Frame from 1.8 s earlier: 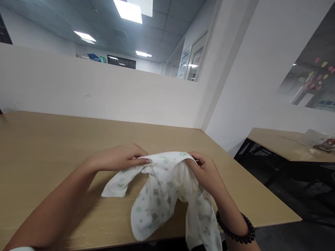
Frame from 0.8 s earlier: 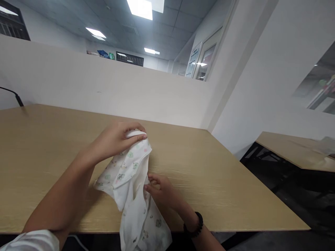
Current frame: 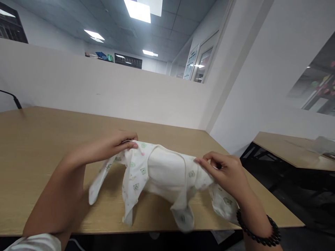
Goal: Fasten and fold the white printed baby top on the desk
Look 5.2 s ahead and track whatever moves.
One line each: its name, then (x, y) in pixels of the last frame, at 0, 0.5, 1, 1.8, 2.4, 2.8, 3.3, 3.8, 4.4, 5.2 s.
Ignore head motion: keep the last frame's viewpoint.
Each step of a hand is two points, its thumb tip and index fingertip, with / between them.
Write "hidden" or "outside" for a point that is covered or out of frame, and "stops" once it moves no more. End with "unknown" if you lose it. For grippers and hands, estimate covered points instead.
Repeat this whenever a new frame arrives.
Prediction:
white printed baby top: (163, 178) (154, 189) (151, 193) (153, 179) (151, 180) (153, 179) (152, 179) (150, 179) stops
left hand: (137, 145)/(130, 151) (137, 153)/(137, 149) (125, 171)/(127, 162) (139, 164)/(139, 155) (149, 169)/(149, 169) (149, 167)/(150, 167) (154, 163)/(150, 163) (154, 164)/(152, 164) (154, 163)/(151, 164) (150, 166)/(150, 163)
right hand: (199, 161)/(205, 169) (182, 148)/(186, 156) (189, 175)/(194, 172) (173, 167)/(172, 161) (155, 171)/(161, 171) (160, 169)/(161, 170) (159, 156)/(160, 160) (155, 163)/(153, 163) (154, 165)/(153, 165) (156, 166)/(151, 163)

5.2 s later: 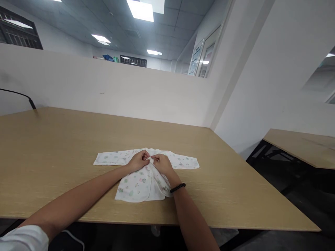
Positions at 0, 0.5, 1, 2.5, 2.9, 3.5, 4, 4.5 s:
left hand: (149, 162)/(149, 158) (147, 159)/(148, 159) (147, 160)/(150, 161) (159, 178)/(161, 181) (156, 183)/(156, 183) (150, 161)/(153, 161) (144, 161)/(145, 162) (151, 165)/(150, 166)
right hand: (155, 161)/(150, 158) (154, 163)/(149, 157) (154, 163)/(151, 159) (168, 164)/(170, 165) (169, 164)/(172, 162) (162, 163)/(165, 164) (148, 165)/(154, 164) (153, 166)/(154, 167)

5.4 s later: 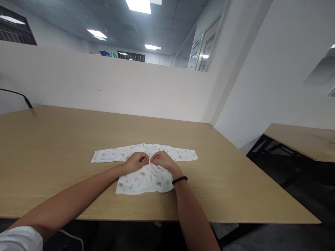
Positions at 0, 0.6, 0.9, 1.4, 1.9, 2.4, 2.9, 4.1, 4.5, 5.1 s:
left hand: (150, 163)/(148, 164) (148, 163)/(147, 163) (146, 160)/(150, 150) (146, 160)/(150, 153) (144, 163)/(143, 165) (146, 170)/(145, 166) (149, 172)/(148, 172) (150, 172)/(145, 173) (151, 171)/(147, 172) (146, 172)/(145, 172)
right hand: (153, 163)/(151, 163) (153, 163)/(154, 165) (157, 160)/(151, 158) (157, 158)/(150, 155) (157, 160)/(156, 158) (155, 174)/(154, 172) (155, 167)/(154, 168) (154, 175)/(152, 173) (155, 174)/(153, 173) (154, 172)/(158, 170)

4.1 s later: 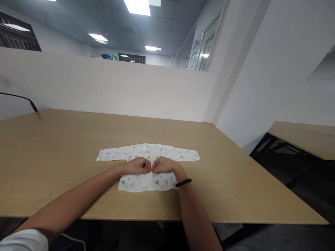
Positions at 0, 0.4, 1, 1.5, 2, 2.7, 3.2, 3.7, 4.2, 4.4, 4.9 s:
white printed baby top: (149, 166) (150, 167) (150, 167) (150, 167) (150, 166) (150, 167) (150, 167) (151, 167) (151, 162) (151, 139) (154, 149)
left hand: (152, 172)/(147, 174) (152, 171)/(149, 173) (148, 173)/(147, 172) (150, 167)/(150, 165) (152, 173)/(157, 160) (155, 197)/(166, 192) (155, 187)/(165, 184) (130, 150)/(131, 146) (134, 143)/(134, 145) (131, 137)/(130, 136) (133, 145)/(130, 149)
right hand: (156, 175)/(153, 174) (156, 174)/(155, 174) (156, 172)/(160, 170) (155, 170)/(155, 172) (167, 155)/(168, 160) (161, 157)/(164, 150) (167, 154)/(172, 149) (171, 153)/(174, 146) (173, 148)/(172, 148) (172, 142)/(172, 142) (179, 147)/(179, 146)

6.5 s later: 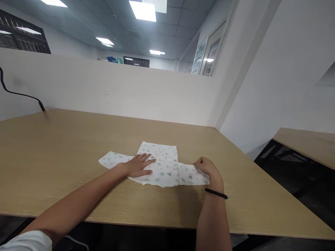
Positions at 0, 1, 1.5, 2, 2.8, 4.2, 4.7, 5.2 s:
left hand: (153, 174)/(156, 162) (143, 161)/(144, 158) (112, 166)/(110, 162) (129, 152)/(130, 153) (145, 160)/(145, 159) (147, 187)/(156, 163) (147, 189)/(157, 163) (143, 188)/(150, 165)
right hand: (194, 165)/(197, 166) (172, 163)/(167, 154) (153, 169)/(151, 163) (153, 165)/(152, 163) (158, 160)/(159, 159) unknown

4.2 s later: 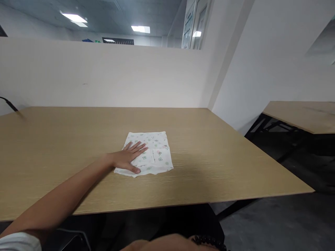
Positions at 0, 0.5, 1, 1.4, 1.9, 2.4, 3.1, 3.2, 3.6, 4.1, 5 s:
white printed baby top: (147, 153) (148, 155) (146, 155) (145, 161) (142, 184) (143, 168) (144, 165) (144, 165) (145, 166) (146, 154) (146, 150)
left hand: (140, 174)/(148, 150) (140, 176)/(149, 150) (135, 176)/(142, 153) (121, 213)/(132, 175) (103, 214)/(118, 205) (119, 166)/(124, 167) (127, 160)/(123, 153) unknown

